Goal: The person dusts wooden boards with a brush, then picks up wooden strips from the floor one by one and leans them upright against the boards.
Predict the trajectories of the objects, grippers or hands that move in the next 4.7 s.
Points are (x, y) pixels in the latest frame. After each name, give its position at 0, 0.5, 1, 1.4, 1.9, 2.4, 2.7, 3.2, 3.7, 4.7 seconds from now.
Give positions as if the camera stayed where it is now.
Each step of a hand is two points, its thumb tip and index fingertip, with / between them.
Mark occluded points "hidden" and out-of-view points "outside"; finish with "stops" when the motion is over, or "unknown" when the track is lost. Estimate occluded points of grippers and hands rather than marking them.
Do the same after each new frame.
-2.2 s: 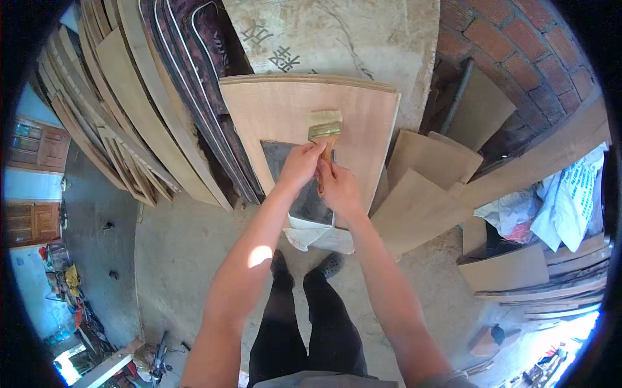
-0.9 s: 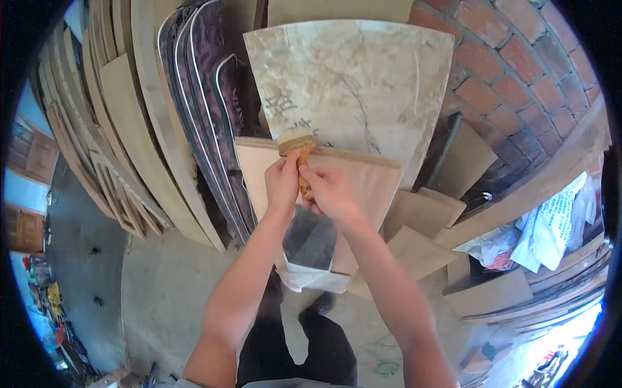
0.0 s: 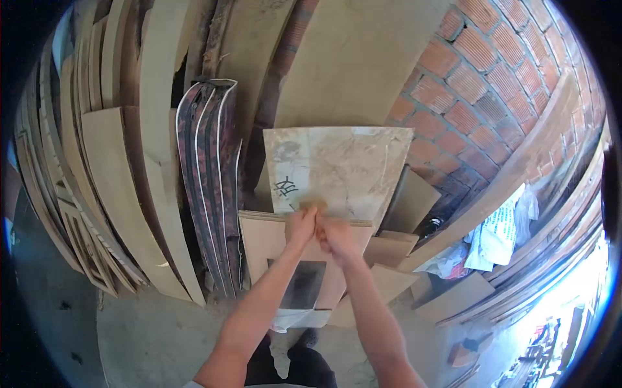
paintbrush with orange wooden handle: (315, 210) (326, 184) (349, 190) (358, 164) (374, 205) (398, 161) (384, 213) (431, 132) (375, 191) (279, 148)
left hand: (315, 205)/(313, 219) (324, 182)/(322, 193) (343, 186)/(342, 201) (358, 159)/(351, 171) (369, 202)/(364, 217) (394, 159)/(386, 169) (380, 209)/(374, 219) (428, 133)/(413, 143) (373, 187)/(366, 200) (273, 146)/(276, 160)
right hand: (319, 216)/(320, 231) (331, 202)/(327, 214) (356, 194)/(356, 207) (362, 182)/(355, 193) (382, 211)/(380, 223) (404, 176)/(398, 186) (395, 221)/(390, 231) (441, 152)/(435, 163) (384, 201)/(379, 215) (283, 158)/(280, 180)

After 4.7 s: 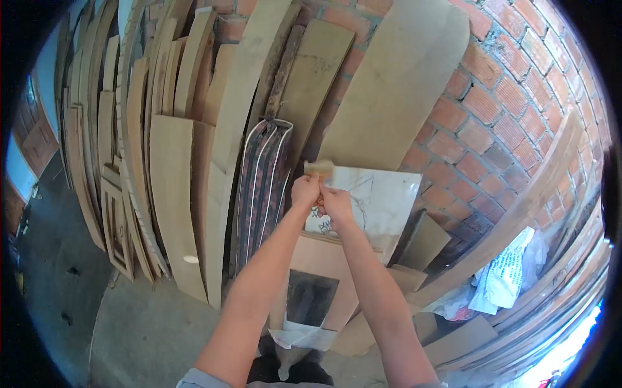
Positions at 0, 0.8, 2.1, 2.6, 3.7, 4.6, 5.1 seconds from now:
paintbrush with orange wooden handle: (318, 178) (317, 186) (370, 168) (372, 232) (419, 237) (389, 249) (368, 280)
left hand: (314, 176)/(314, 187) (311, 180)/(314, 187) (365, 169)/(358, 183) (371, 227)/(367, 239) (411, 235)/(416, 242) (311, 350)/(312, 349) (304, 358)/(306, 359)
right hand: (320, 183)/(316, 197) (319, 180)/(317, 196) (372, 179)/(366, 193) (376, 240)/(373, 248) (425, 242)/(424, 247) (404, 260)/(400, 261) (377, 288)/(378, 290)

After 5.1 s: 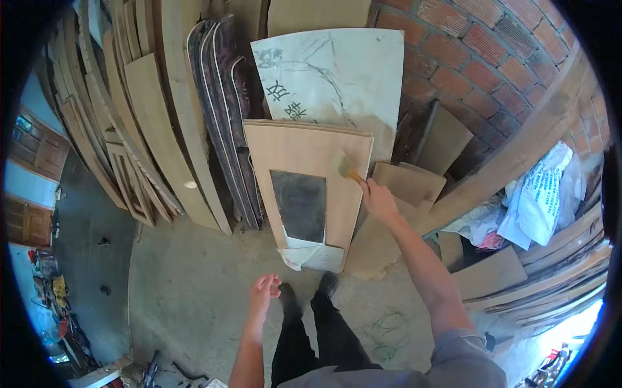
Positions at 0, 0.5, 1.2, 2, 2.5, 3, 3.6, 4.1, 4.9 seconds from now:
paintbrush with orange wooden handle: (352, 173) (361, 135) (283, 202) (343, 208) (343, 195) (345, 194) (339, 229) (343, 190) (406, 252)
left hand: (270, 277)/(276, 278) (235, 278)/(241, 281) (238, 290)/(242, 292) (270, 271)/(274, 274) (341, 200)/(346, 205) (340, 195)/(346, 196) (337, 228)/(343, 233) (340, 194)/(346, 201) (409, 258)/(407, 264)
right hand: (364, 184)/(368, 188) (362, 161)/(368, 165) (300, 212)/(307, 205) (346, 223)/(346, 232) (341, 210)/(336, 214) (339, 207)/(336, 215) (337, 236)/(335, 242) (337, 210)/(333, 213) (404, 271)/(400, 268)

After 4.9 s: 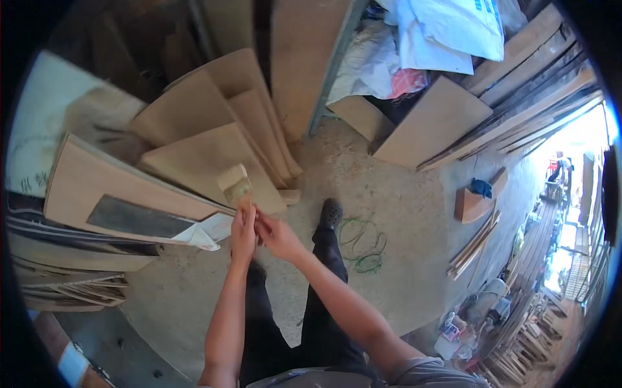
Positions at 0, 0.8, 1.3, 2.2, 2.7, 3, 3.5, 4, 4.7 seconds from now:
paintbrush with orange wooden handle: (241, 197) (417, 143) (500, 361) (591, 156) hidden (583, 110) hidden (573, 113) (584, 139)
left hand: (247, 206)/(256, 211) (418, 157)/(423, 162) (507, 360)/(503, 345) (591, 164)/(586, 167) unknown
right hand: (258, 224)/(254, 220) (432, 179)/(423, 187) (512, 347)/(502, 340) (591, 176)/(585, 176) unknown

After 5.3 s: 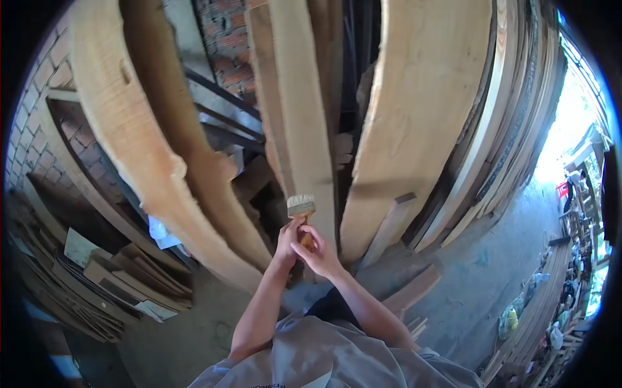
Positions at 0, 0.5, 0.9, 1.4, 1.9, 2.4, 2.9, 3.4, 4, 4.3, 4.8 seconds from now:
paintbrush with orange wooden handle: (302, 214) (396, 120) (389, 177) (383, 174) (331, 140) (319, 170) (315, 204) (314, 135) (314, 112) (322, 188) (298, 125)
left hand: (300, 219)/(306, 224) (397, 126)/(400, 136) (385, 176)/(389, 179) (382, 178)/(382, 184) (331, 146)/(335, 154) (312, 165)/(317, 173) (316, 204)/(316, 208) (310, 140)/(312, 151) (312, 118)/(314, 126) (315, 192)/(319, 196) (295, 131)/(301, 139)
right hand: (293, 246)/(300, 230) (403, 144)/(402, 139) (394, 181)/(393, 178) (385, 195)/(384, 192) (344, 163)/(341, 153) (322, 169)/(321, 164) (314, 214)/(312, 209) (319, 162)/(319, 151) (319, 146)/(321, 131) (323, 210)/(322, 195) (302, 157)/(303, 146)

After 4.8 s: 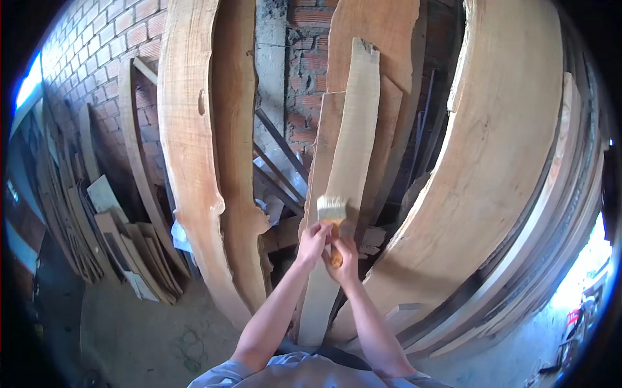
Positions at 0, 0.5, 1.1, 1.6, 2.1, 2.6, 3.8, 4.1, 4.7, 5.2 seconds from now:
paintbrush with orange wooden handle: (332, 221) (337, 233) (337, 255) (329, 289) (330, 272) (340, 233) (336, 255) (337, 245) (346, 221) (339, 245)
left hand: (328, 225)/(330, 233) (337, 226)/(338, 234) (331, 251)/(334, 260) (326, 284)/(328, 288) (326, 269)/(326, 270) (336, 231)/(339, 236) (329, 247)/(333, 251) (332, 243)/(334, 247) (340, 220)/(342, 229) (335, 236)/(338, 241)
right hand: (324, 251)/(328, 242) (340, 239)/(340, 239) (338, 272)/(338, 262) (330, 293)/(331, 288) (326, 289)/(327, 281) (338, 257)/(338, 246) (335, 258)/(338, 252) (332, 267)/(334, 256) (339, 248)/(342, 237) (339, 252)/(341, 249)

